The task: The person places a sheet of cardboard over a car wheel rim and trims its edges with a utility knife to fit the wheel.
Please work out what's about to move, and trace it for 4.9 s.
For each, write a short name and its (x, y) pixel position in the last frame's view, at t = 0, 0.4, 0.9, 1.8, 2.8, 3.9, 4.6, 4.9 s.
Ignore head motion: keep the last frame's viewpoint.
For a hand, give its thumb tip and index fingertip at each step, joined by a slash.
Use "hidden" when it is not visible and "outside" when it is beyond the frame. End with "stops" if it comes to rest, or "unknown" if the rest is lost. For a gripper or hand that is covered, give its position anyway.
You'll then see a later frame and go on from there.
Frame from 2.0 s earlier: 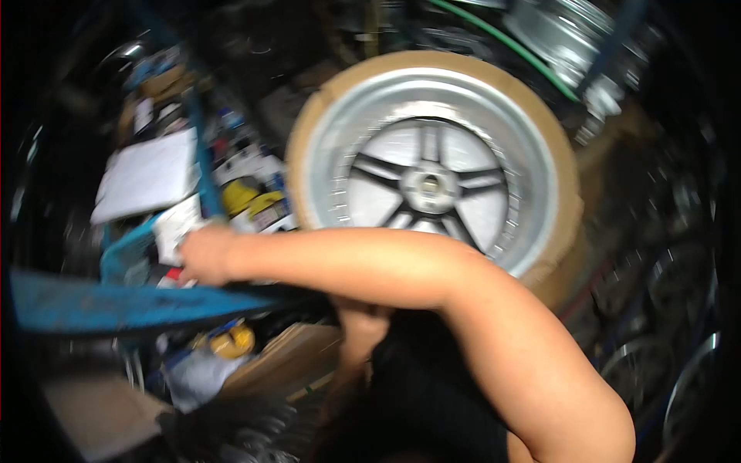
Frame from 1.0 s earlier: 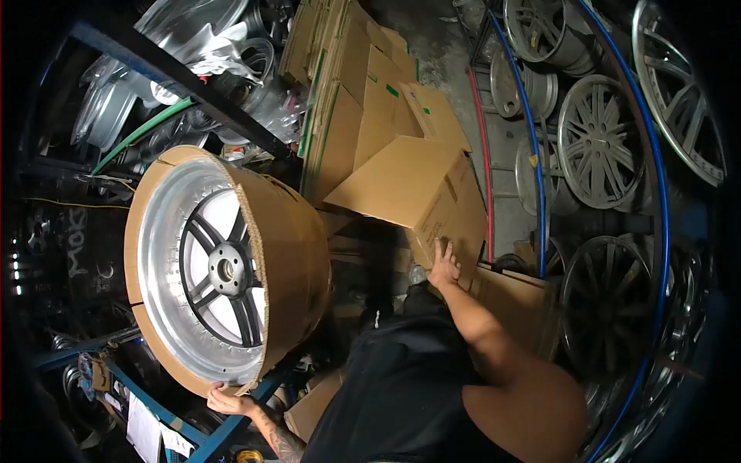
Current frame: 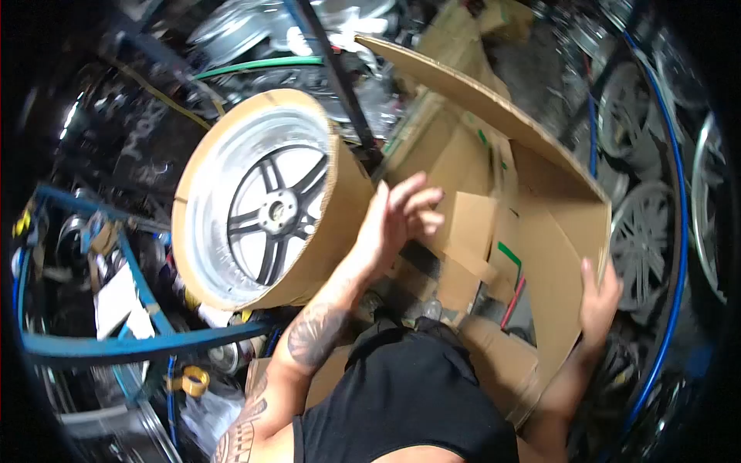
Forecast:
large printed cardboard sheet: (527, 191) (404, 201) (407, 235) (239, 286) (250, 251) (264, 226) (261, 216) (266, 213)
left hand: (378, 181)/(424, 179) (176, 167)/(216, 144) (225, 216)/(218, 182) (194, 341)/(204, 326) (194, 309)/(196, 298) (187, 198)/(179, 195) (179, 180)/(176, 188) (247, 174)/(252, 155)
right hand: (588, 260)/(590, 246) (481, 327)/(467, 308) (449, 345)/(435, 330) (307, 409)/(292, 399) (333, 375)/(300, 352) (321, 366)/(295, 345) (328, 364)/(297, 343) (319, 367)/(288, 341)

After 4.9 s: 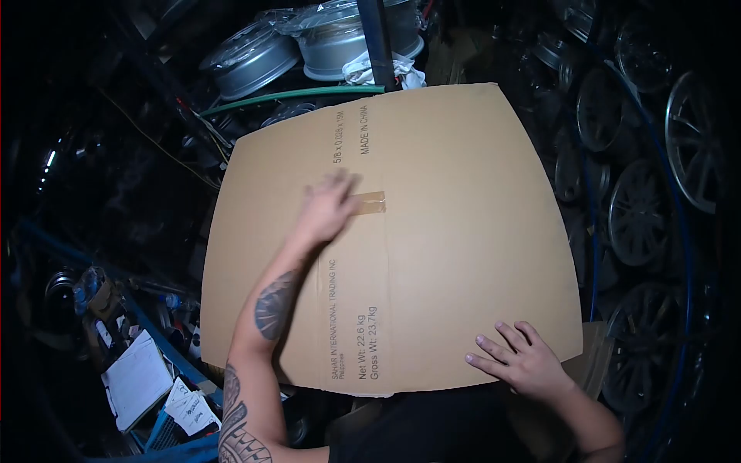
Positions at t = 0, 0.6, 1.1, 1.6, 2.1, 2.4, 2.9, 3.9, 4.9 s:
large printed cardboard sheet: (388, 237) (400, 231) (373, 243) (346, 264) (343, 233) (353, 230) (401, 238) (424, 231) (402, 233)
grey and red utility knife: hidden hidden hidden hidden hidden hidden (242, 249) (513, 139) (473, 111)
left hand: (349, 199)/(343, 179) (418, 194)/(398, 164) (422, 201)/(402, 170) (432, 213)/(415, 196) (426, 212)/(405, 185) (428, 211)/(407, 184) (435, 213)/(415, 185) (433, 207)/(420, 192) (436, 199)/(429, 171)
right hand: (503, 369)/(472, 357) (540, 188)/(536, 192) (517, 209)/(514, 208) (384, 236)/(366, 220) (215, 444)/(210, 440) (218, 440)/(215, 434) (245, 245)/(238, 238) (517, 130)/(510, 134) (476, 129)/(478, 119)

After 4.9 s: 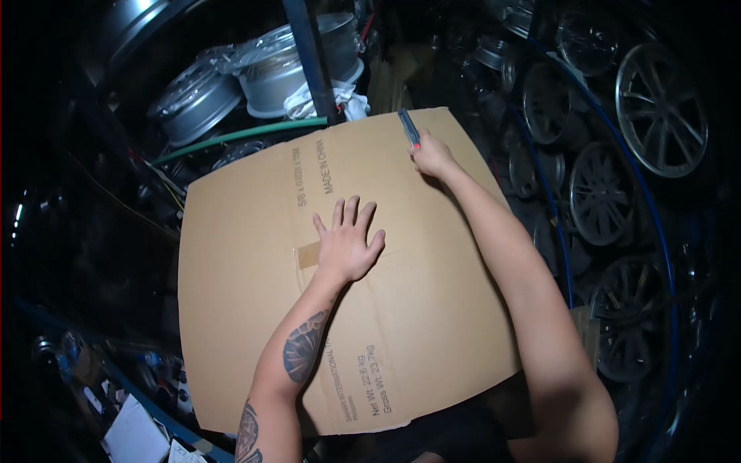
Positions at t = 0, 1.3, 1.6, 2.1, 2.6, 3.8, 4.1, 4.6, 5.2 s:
large printed cardboard sheet: (347, 275) (333, 274) (340, 273) (348, 279) (365, 285) (368, 273) (348, 266) (404, 260) (371, 260)
grey and red utility knife: (411, 131) (374, 115) (379, 124) (405, 167) (436, 245) (475, 275) (446, 291) (539, 234) (406, 114)
left hand: (379, 235)/(368, 205) (379, 233)/(374, 202) (380, 230)/(375, 203) (381, 230)/(375, 204) (382, 230)/(375, 204) (379, 226)/(371, 199) (377, 228)/(368, 201) (423, 195)/(407, 168) unknown
right hand: (417, 150)/(418, 138) (387, 118)/(385, 120) (393, 127)/(389, 124) (417, 171)/(414, 170) (445, 260)/(445, 243) (476, 287)/(478, 274) (444, 299)/(448, 288) (542, 243)/(542, 226) (407, 124)/(406, 113)

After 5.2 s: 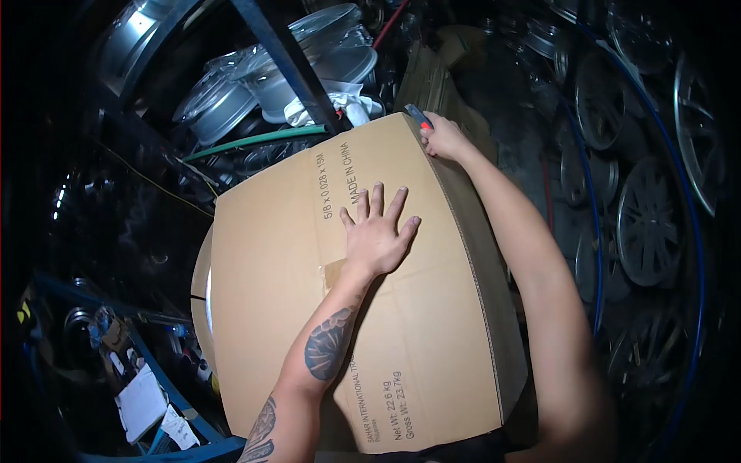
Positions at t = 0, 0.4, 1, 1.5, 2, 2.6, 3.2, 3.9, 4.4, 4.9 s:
large printed cardboard sheet: (364, 287) (344, 285) (346, 286) (340, 287) (342, 292) (364, 311) (369, 325) (386, 332) (383, 329) (389, 336)
grey and red utility knife: (420, 119) (404, 109) (419, 124) (413, 122) (427, 150) (495, 349) (514, 436) (512, 370) (498, 364) (503, 358)
right hand: (420, 131)/(422, 116) (410, 111)/(413, 114) (424, 126)/(420, 120) (416, 125)/(426, 122) (433, 153)/(435, 149) (504, 358)/(500, 339) (520, 456)/(525, 438) (519, 389)/(522, 365) (508, 376)/(504, 355) (519, 377)/(510, 360)

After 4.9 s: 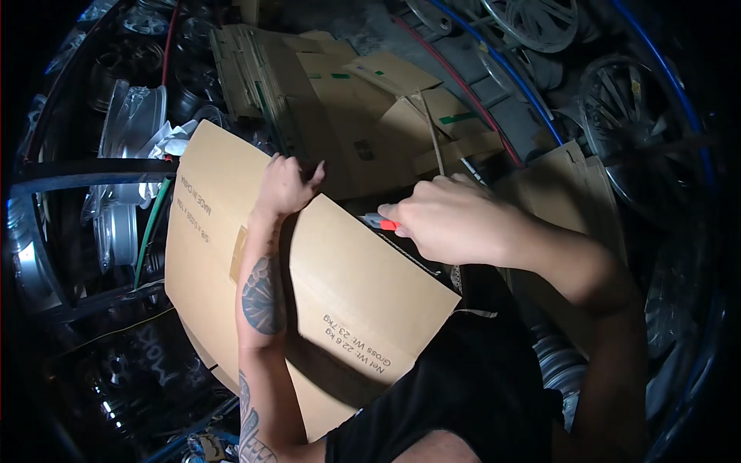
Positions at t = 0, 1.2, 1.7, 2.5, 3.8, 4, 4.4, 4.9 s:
large printed cardboard sheet: (295, 278) (259, 311) (266, 320) (243, 361) (227, 296) (237, 296) (226, 288) (227, 290)
grey and red utility knife: (381, 222) (424, 201) (282, 161) (284, 258) (177, 202) (191, 188) (180, 207) (180, 198)
left hand: (322, 165)/(302, 178) (295, 218)/(282, 202) (292, 411)/(275, 419) (276, 418)/(265, 418) (279, 392)/(280, 402) (274, 391)/(275, 403) (267, 392)/(271, 401) (254, 389)/(269, 407)
right hand: (416, 228)/(398, 217) (430, 198)/(436, 223) (282, 178)/(280, 179) (282, 279)/(285, 270) (180, 203)/(175, 201) (195, 195)/(205, 200) (183, 210)/(176, 211) (184, 210)/(185, 211)

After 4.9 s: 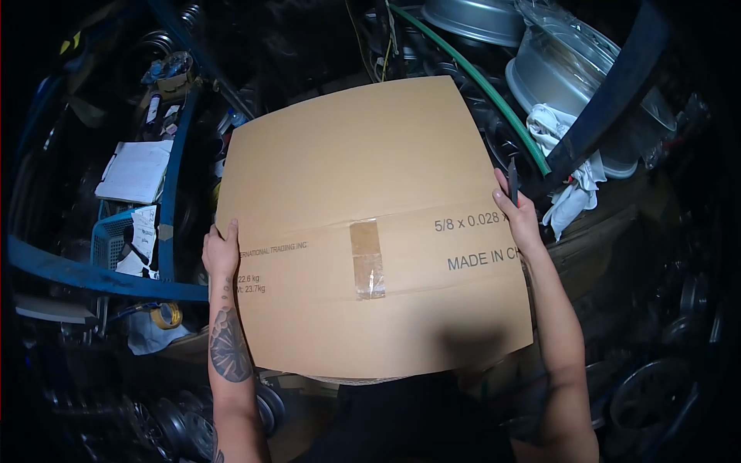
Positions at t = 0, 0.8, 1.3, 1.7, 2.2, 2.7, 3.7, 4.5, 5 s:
large printed cardboard sheet: (370, 231) (415, 240) (388, 224) (388, 224) (387, 226) (395, 232) (403, 235) (398, 236) (397, 230)
grey and red utility knife: (513, 183) (549, 173) (475, 94) (461, 84) (459, 86) (481, 116) (534, 274) (520, 170) (499, 142)
left hand: (234, 220)/(213, 225) (241, 206)/(221, 212) (428, 91)/(415, 85) (427, 89)/(415, 86) (424, 85)/(414, 84) (429, 85)/(419, 84) (433, 86)/(422, 84) (435, 91)/(426, 91) (449, 96)/(428, 87)
right hand: (496, 190)/(493, 175) (543, 182)/(554, 172) (481, 110)/(486, 97) (466, 84)/(465, 78) (471, 88)/(470, 89) (494, 121)/(493, 122) (550, 310)/(549, 282) (530, 196)/(530, 173) (515, 157)/(510, 151)

